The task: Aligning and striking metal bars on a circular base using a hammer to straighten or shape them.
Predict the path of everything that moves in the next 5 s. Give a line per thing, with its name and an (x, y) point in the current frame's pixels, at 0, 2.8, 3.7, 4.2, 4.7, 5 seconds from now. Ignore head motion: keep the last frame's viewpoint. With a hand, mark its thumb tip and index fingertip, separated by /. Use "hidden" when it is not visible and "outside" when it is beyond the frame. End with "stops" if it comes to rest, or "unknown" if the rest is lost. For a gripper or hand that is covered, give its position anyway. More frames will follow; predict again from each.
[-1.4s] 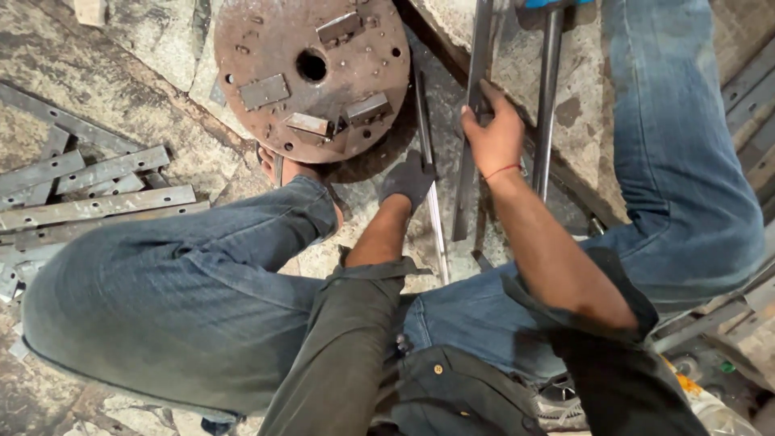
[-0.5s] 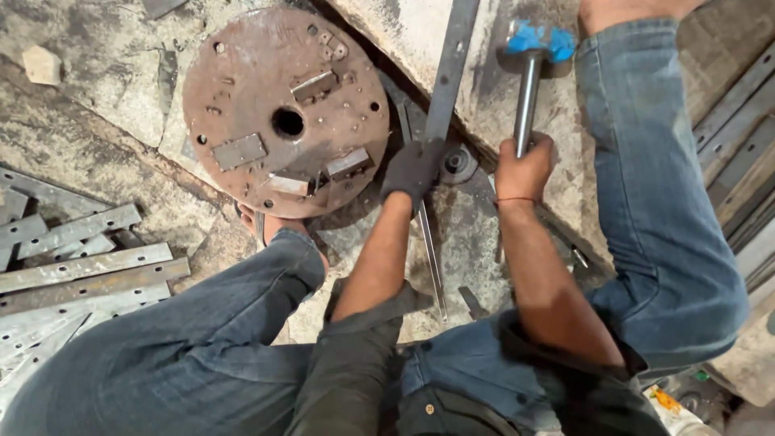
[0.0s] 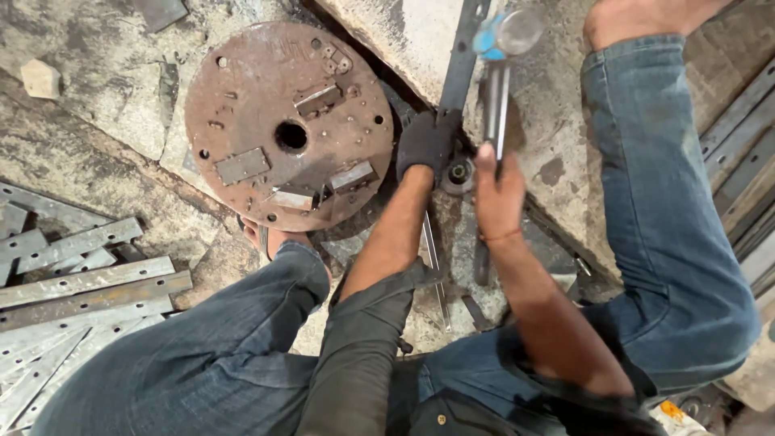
flat steel bar with holes: (460, 58) (446, 112) stops
blue-headed hammer with steel handle: (495, 109) (524, 129) stops
right hand: (486, 147)/(484, 159) (364, 199)/(347, 179) (373, 260)/(340, 201) (384, 241)/(358, 178) (375, 254)/(353, 175) (378, 240)/(358, 169)

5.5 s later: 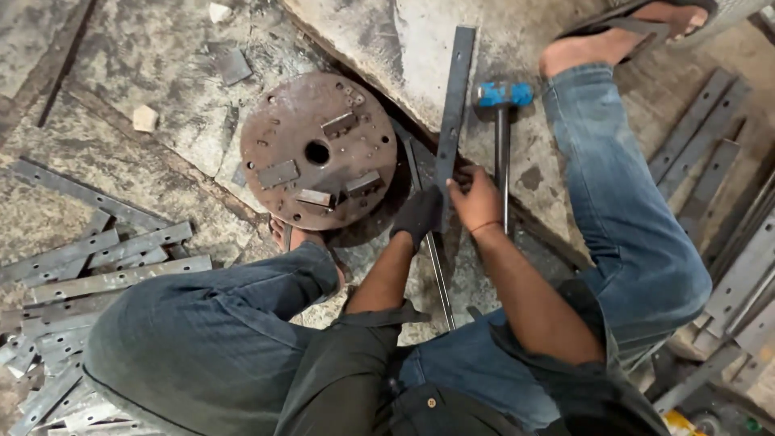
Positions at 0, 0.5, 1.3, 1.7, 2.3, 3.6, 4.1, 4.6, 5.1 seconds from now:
flat steel bar with holes: (451, 128) (469, 98) (472, 97) (476, 90) (558, 121) (456, 86) (458, 87) (477, 74) (481, 77)
left hand: (435, 192)/(433, 200) (452, 136)/(471, 146) (462, 126)/(486, 138) (467, 119)/(491, 130) (562, 128)/(563, 145) (447, 106)/(469, 127) (447, 107)/(472, 122) (447, 94)/(467, 118) (444, 101)/(466, 119)
right hand: (446, 182)/(462, 171) (464, 170)/(475, 138) (478, 157)/(489, 136) (492, 147)/(504, 126) (554, 146)/(549, 129) (467, 173)/(484, 132) (473, 174)/(486, 132) (560, 140)/(661, 116) (551, 147)/(636, 117)

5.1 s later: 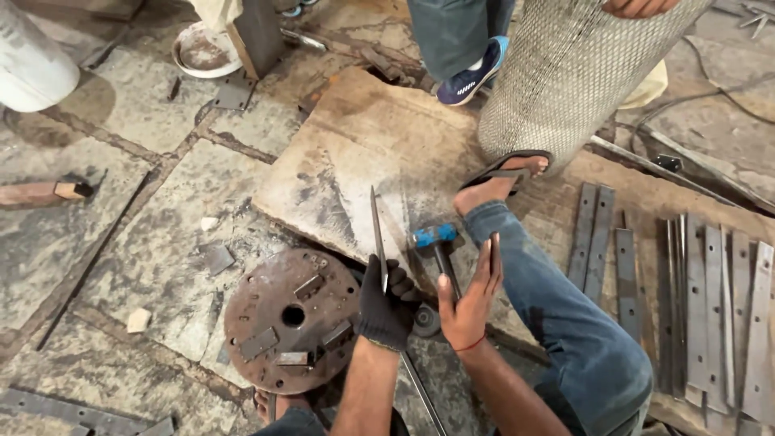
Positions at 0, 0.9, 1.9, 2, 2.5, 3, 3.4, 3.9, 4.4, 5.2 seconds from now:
flat steel bar with holes: (379, 240) (385, 246) (393, 253) (398, 254) (464, 254) (451, 245) (416, 230) (410, 241) (398, 254) (400, 265)
long narrow shiny steel bar: (408, 366) (408, 366) (408, 366) (406, 367) (398, 371) (391, 374) (403, 364) (369, 261) (376, 256) (378, 267)
left hand: (371, 258)/(389, 268) (383, 264)/(406, 275) (392, 272)/(417, 287) (400, 271)/(426, 286) (438, 327)/(440, 337) (409, 376)/(393, 380) (407, 359)/(397, 360) (378, 267)/(378, 267) (384, 244)/(383, 247) (382, 248)/(380, 230)
right hand: (444, 275)/(486, 244) (449, 283)/(494, 250) (435, 269)/(437, 260) (429, 265)/(433, 263) (462, 278)/(452, 280) (451, 271)/(448, 262) (419, 272)/(419, 260) (415, 277)/(417, 266) (409, 283)/(403, 276) (407, 281)/(403, 273)

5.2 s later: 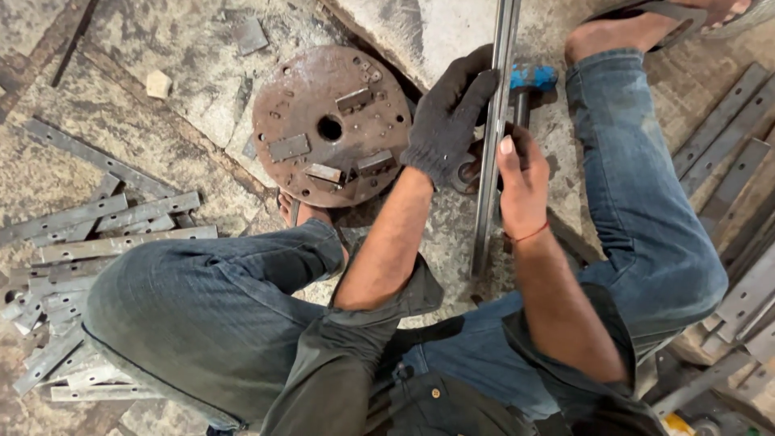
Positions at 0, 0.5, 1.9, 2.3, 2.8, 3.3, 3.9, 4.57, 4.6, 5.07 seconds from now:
flat steel bar with holes: (501, 115) (496, 142) (487, 130) (485, 143) (485, 139) (482, 133) (468, 161) (465, 105) (468, 99) (476, 77)
blue-headed hammer with steel handle: (522, 116) (522, 116) (522, 116) (522, 116) (522, 116) (522, 116) (522, 116) (525, 158) (526, 161) (506, 118)
long narrow shiny steel bar: (493, 115) (487, 142) (479, 131) (478, 144) (478, 140) (455, 150) (438, 224) (450, 248) stops
left hand: (489, 82)/(490, 51) (485, 89)/(484, 66) (476, 86)/(478, 68) (469, 89)/(476, 95) (471, 88)/(474, 73) (455, 127)/(442, 123) (434, 190)/(426, 194) (456, 168)/(449, 176) (456, 165)/(447, 171) (463, 153)/(452, 167)
right hand: (504, 141)/(495, 126) (505, 143)/(492, 132) (486, 143)/(482, 136) (492, 139)/(482, 135) (492, 134)/(481, 135) (470, 152)/(492, 141) (459, 145)/(483, 137) (508, 179)/(529, 179) (508, 181)/(529, 182) (498, 145)/(493, 159)

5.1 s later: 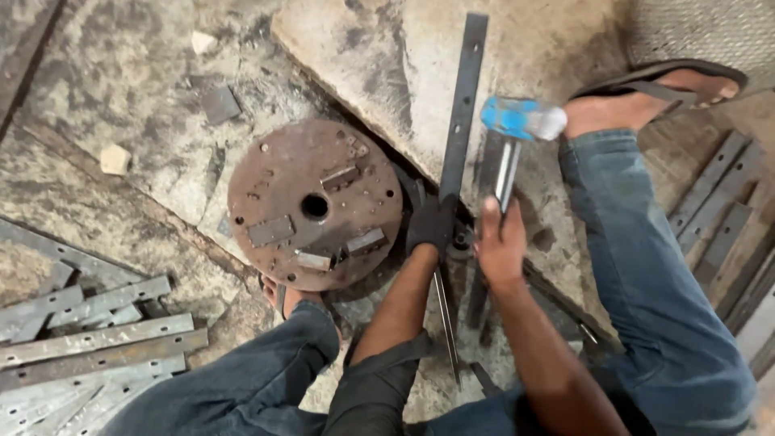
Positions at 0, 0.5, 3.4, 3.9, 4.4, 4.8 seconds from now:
flat steel bar with holes: (460, 121) (454, 148) (478, 129) (478, 131) (500, 153) (504, 161)
blue-headed hammer with steel handle: (504, 182) (466, 163) (519, 171) stops
long narrow shiny steel bar: (438, 285) (438, 285) (438, 285) (438, 285) (438, 285) (443, 237)
left hand: (451, 196)/(440, 207) (449, 233)/(445, 229) unknown
right hand: (491, 199)/(484, 208) (465, 169)/(468, 187) (470, 178)/(476, 162) (468, 181)/(472, 168) (498, 192)/(488, 182) (499, 185)/(489, 177)

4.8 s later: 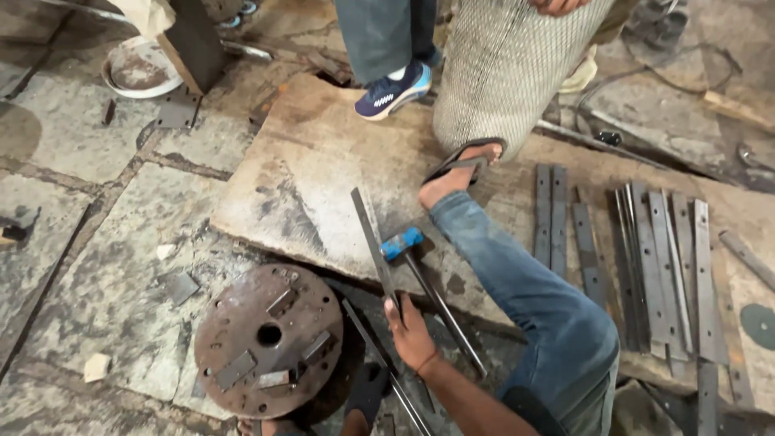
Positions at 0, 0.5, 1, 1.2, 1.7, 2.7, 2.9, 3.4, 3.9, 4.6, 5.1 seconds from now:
flat steel bar with holes: (389, 288) (386, 289) (377, 288) (367, 293) (369, 287) (372, 312) (370, 307) (367, 305) (367, 307) (378, 297) (368, 301)
long narrow shiny steel bar: (391, 375) (359, 320) (319, 299) (317, 295) (310, 296) (320, 317) (316, 309) (310, 305) (305, 301) (352, 277) (334, 287)
left hand: (387, 369)/(386, 377) (369, 307)/(370, 306) (340, 265)/(338, 259) (339, 261)/(335, 257) (341, 262)/(339, 250) (346, 270)/(341, 259) (349, 269)/(341, 257) (347, 268)/(340, 256) (344, 268)/(341, 260) (330, 272)/(328, 265) (340, 272)/(340, 265)
right hand: (388, 307)/(388, 304) (386, 309)/(395, 299) (380, 318)/(387, 303) (381, 317)/(387, 303) (388, 313)/(391, 301) (378, 313)/(370, 316) (378, 312)/(369, 317) (376, 312)/(368, 319) (377, 317)/(374, 320) (385, 314)/(393, 305) (372, 317)/(379, 316)

